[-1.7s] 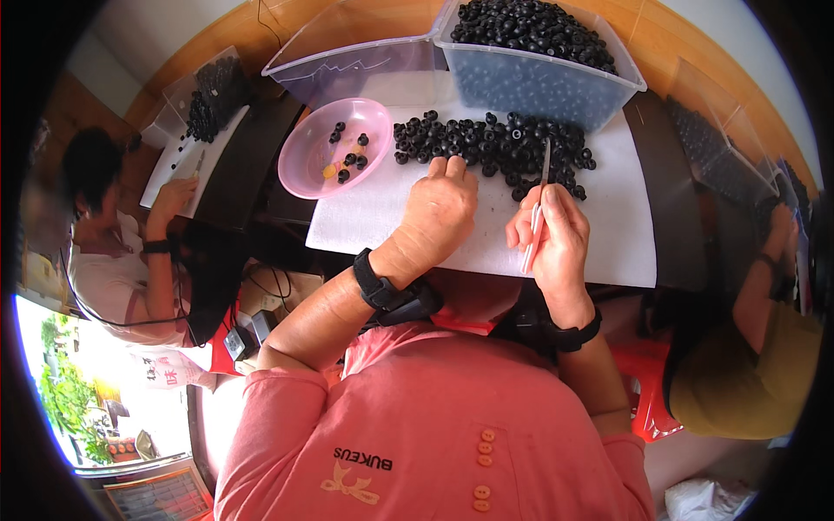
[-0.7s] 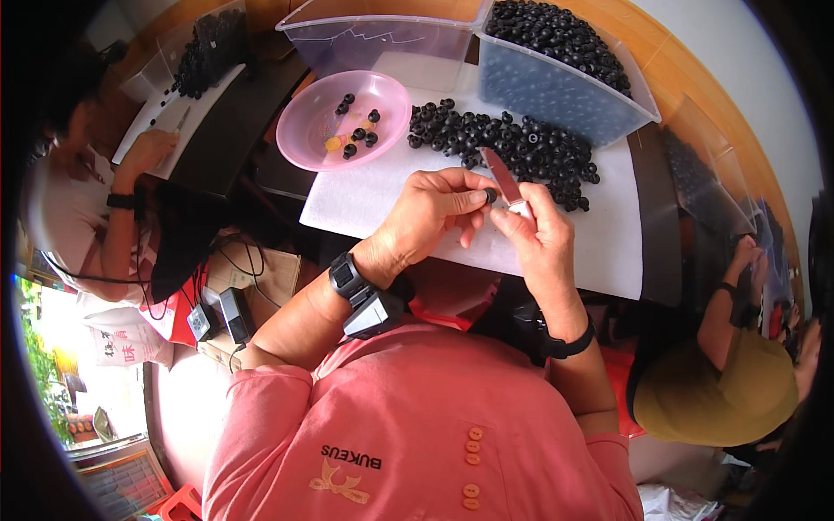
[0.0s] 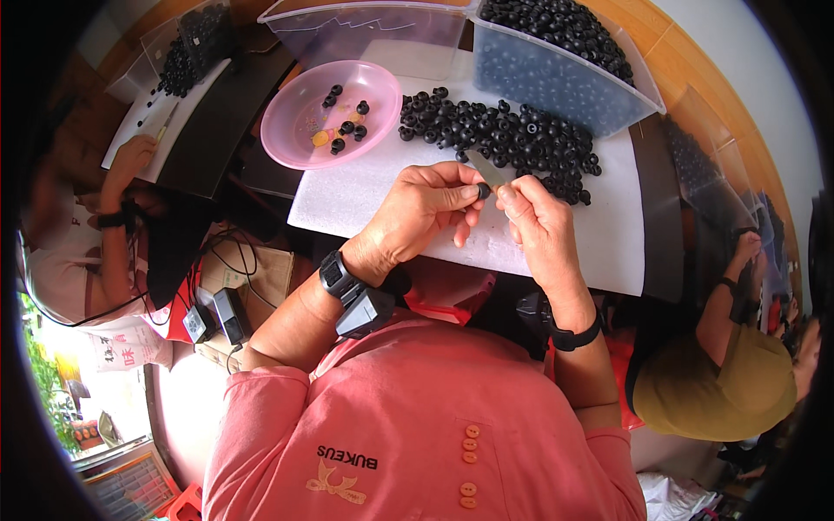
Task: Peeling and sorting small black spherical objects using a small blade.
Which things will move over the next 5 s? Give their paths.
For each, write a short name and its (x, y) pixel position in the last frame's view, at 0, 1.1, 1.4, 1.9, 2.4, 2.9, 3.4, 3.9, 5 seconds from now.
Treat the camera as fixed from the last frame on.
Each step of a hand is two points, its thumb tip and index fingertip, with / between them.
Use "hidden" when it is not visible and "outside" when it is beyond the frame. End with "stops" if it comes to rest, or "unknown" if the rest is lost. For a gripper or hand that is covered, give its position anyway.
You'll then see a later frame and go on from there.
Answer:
small knife with pale handle: (498, 185) (494, 196) (509, 184) (500, 189) (561, 200) (561, 204) (556, 201) (555, 201) (501, 189)
small black round piece: (483, 190) (482, 188) (482, 188) (487, 194) (372, 107) (308, 148) stops
small black round piece: hidden hidden hidden hidden hidden hidden (464, 158) (462, 157) (489, 195)
left hand: (474, 183)/(483, 185) (473, 178)/(484, 181) (473, 182)/(487, 186) (480, 186)/(487, 188) (379, 113)/(383, 103) (460, 159)/(458, 147) (469, 168)/(458, 156) (456, 161)/(457, 153) (479, 190)/(488, 191)
right hand: (504, 190)/(505, 209) (507, 203)/(507, 215) (519, 187)/(510, 206) (504, 196)/(506, 212) (572, 190)/(550, 205) (574, 195)/(550, 205) (569, 194)/(547, 204) (564, 194)/(544, 202) (508, 195)/(506, 215)

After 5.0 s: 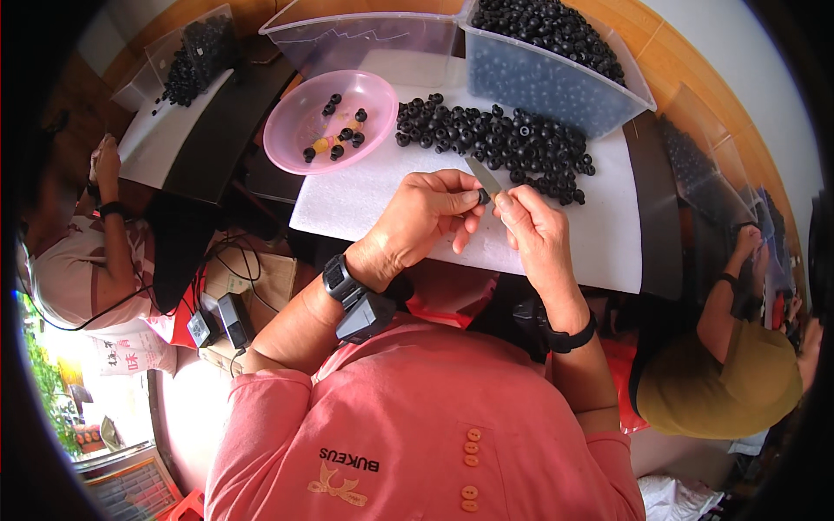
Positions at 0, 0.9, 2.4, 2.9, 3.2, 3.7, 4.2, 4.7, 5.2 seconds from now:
small knife with pale handle: (495, 190) (532, 201) (530, 200) (539, 202) (542, 205) (540, 206) (540, 205) (533, 202) (495, 187)
small black round piece: (483, 197) (483, 192) hidden (353, 126) stops
left hand: (474, 191)/(483, 193) (475, 186)/(487, 189) (399, 131)/(406, 126) (475, 156)/(467, 103) (484, 157)/(465, 108) (479, 206)/(489, 157) (456, 217)/(455, 194) (469, 198)/(468, 184) (470, 190)/(480, 189)
right hand: (502, 196)/(501, 216) (525, 197)/(516, 211) (537, 196)/(522, 213) (547, 200)/(530, 208) (552, 202)/(533, 214) (551, 198)/(530, 211) (548, 200)/(528, 209) (539, 195)/(524, 210) (499, 194)/(501, 215)

